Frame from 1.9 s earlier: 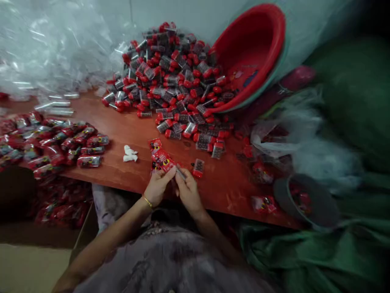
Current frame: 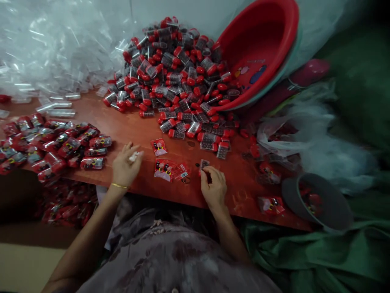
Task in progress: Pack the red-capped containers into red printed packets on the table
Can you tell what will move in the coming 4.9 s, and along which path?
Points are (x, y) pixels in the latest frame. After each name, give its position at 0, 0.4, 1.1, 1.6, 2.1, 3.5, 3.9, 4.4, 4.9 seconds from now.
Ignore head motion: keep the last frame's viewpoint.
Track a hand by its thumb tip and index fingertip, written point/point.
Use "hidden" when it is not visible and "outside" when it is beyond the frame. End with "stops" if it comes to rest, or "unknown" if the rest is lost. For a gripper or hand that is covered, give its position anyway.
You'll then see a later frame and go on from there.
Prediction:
red-capped container: (204, 167) (203, 167) (202, 167) (205, 168) (201, 168) (194, 180) (186, 173) (175, 169) hidden
red printed packet: (159, 147) (159, 147) (161, 147) (167, 157) (173, 159) (178, 164) (170, 160) (167, 163) hidden
left hand: (139, 151)/(136, 145) (135, 152)/(134, 148) (162, 148)/(162, 142) (176, 163)/(173, 161) (178, 160)/(170, 164) (189, 172)/(183, 168) (183, 164)/(179, 164) (176, 166)/(177, 172) (85, 126)/(106, 128)
right hand: (203, 172)/(202, 170) (204, 173)/(202, 171) (200, 171)/(199, 165) (177, 160)/(174, 169) (204, 166)/(193, 156) (188, 181)/(189, 171) (181, 177)/(182, 169) (171, 171)/(178, 176) (213, 153)/(218, 145)

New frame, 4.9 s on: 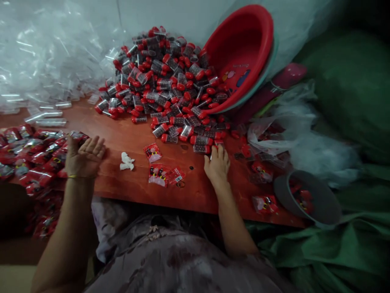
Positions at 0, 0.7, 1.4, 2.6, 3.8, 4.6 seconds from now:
red-capped container: hidden (204, 164) (212, 166) (196, 181) (177, 175) hidden
red printed packet: (153, 152) (153, 151) (168, 159) (174, 172) (173, 165) hidden
left hand: (75, 135)/(97, 136) (157, 156)/(157, 154) (174, 162)/(170, 163) (179, 170)/(176, 172) (179, 176)/(177, 177) (114, 140)/(114, 140)
right hand: (206, 155)/(210, 147) (197, 167)/(194, 162) (177, 160)/(176, 170) (201, 183)/(198, 182) (170, 180)/(173, 188) (198, 163)/(194, 154)

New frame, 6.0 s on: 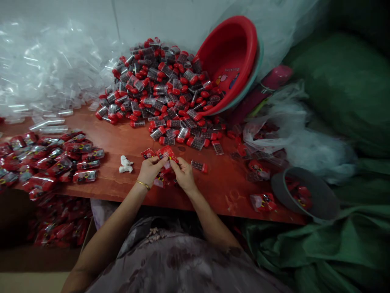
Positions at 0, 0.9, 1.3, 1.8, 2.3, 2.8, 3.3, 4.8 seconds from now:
red-capped container: (199, 166) (199, 166) (202, 167) (186, 183) (185, 185) (183, 179) (181, 176) (170, 173)
red printed packet: (166, 155) (171, 165) (170, 166) (173, 170) (175, 174) (175, 167) (175, 168) (164, 168)
left hand: (168, 157)/(167, 161) (172, 161)/(167, 165) (172, 161)/(169, 166) (175, 166)/(171, 174) (175, 166)/(174, 174) (183, 174)/(178, 170) (182, 173)/(179, 176) (174, 169)/(175, 180)
right hand: (171, 161)/(173, 169) (205, 178)/(213, 167) (205, 171)/(202, 166) (193, 182)/(186, 182) (191, 185)/(185, 183) (190, 180)/(185, 178) (188, 176)/(181, 179) (179, 171)/(175, 175)

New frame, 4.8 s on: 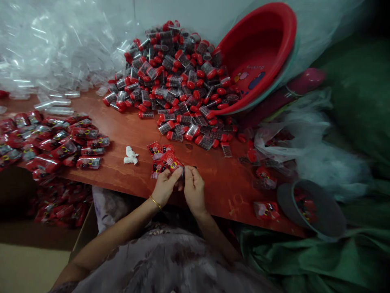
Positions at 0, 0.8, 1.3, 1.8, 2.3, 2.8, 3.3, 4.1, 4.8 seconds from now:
red printed packet: (172, 164) (166, 161) (122, 140) hidden hidden hidden hidden hidden hidden
red-capped container: hidden hidden hidden (214, 162) (214, 163) (219, 164) (217, 161) (196, 182) (187, 174)
red printed packet: hidden hidden (157, 149) (157, 149) (159, 152) (172, 155) (174, 153) (182, 165) (183, 157)
left hand: (183, 167)/(182, 177) (177, 165)/(177, 170) (133, 144)/(133, 148) (159, 152)/(157, 145) (158, 148)/(159, 144) (178, 155)/(174, 156) (179, 152)/(170, 155) (188, 163)/(183, 165) (187, 164)/(184, 165)
right hand: (187, 169)/(182, 172) (172, 174)/(174, 172) (180, 147)/(183, 144) (207, 168)/(207, 161) (205, 167)/(206, 161) (180, 156)/(177, 164) (203, 162)/(211, 155) (202, 180)/(193, 179) (194, 172)/(190, 170)

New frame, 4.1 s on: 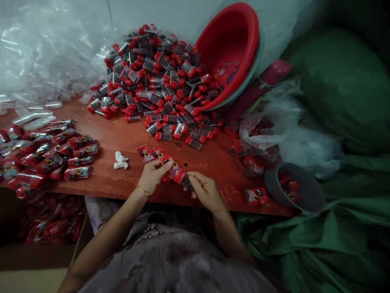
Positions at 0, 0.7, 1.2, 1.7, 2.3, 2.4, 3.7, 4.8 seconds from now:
red-capped container: (184, 179) (175, 172) (176, 164) (168, 160) hidden hidden hidden hidden
red printed packet: (170, 164) (170, 156) (170, 152) (162, 154) (138, 151) (118, 144) hidden hidden
left hand: (174, 162)/(171, 164) (174, 163)/(173, 164) (174, 161)/(174, 162) (173, 159)/(172, 161) (142, 152)/(146, 157) (125, 146)/(129, 148) (129, 153)/(126, 147) (165, 161)/(162, 161)
right hand: (190, 176)/(183, 176) (183, 169)/(179, 168) (185, 166)/(182, 165) (177, 160)/(173, 161) (161, 153)/(166, 148) (169, 148)/(174, 139) (192, 163)/(194, 155) (167, 162)/(166, 171)

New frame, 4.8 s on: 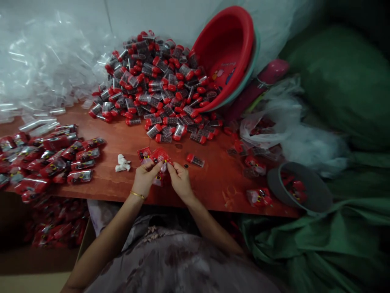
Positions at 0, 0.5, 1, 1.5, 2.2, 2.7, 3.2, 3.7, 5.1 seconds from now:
red-capped container: (195, 160) (196, 162) (182, 179) (180, 178) (180, 179) (178, 174) (169, 170) hidden hidden
red printed packet: (161, 159) (162, 160) (165, 163) (166, 166) (166, 169) (164, 159) (154, 162) (144, 157) (95, 141)
left hand: (165, 163)/(162, 164) (165, 161)/(160, 166) (169, 164)/(164, 169) (166, 164)/(163, 169) (166, 165)/(167, 167) (172, 167)/(169, 166) (167, 163)/(165, 165) (155, 160)/(156, 166) (167, 160)/(164, 156)
right hand: (167, 164)/(167, 173) (196, 165)/(200, 160) (182, 186)/(181, 178) (181, 185)/(181, 176) (180, 186)/(180, 177) (176, 179)/(177, 172) (173, 177)/(170, 173) (158, 163)/(164, 159) (171, 156)/(169, 163)

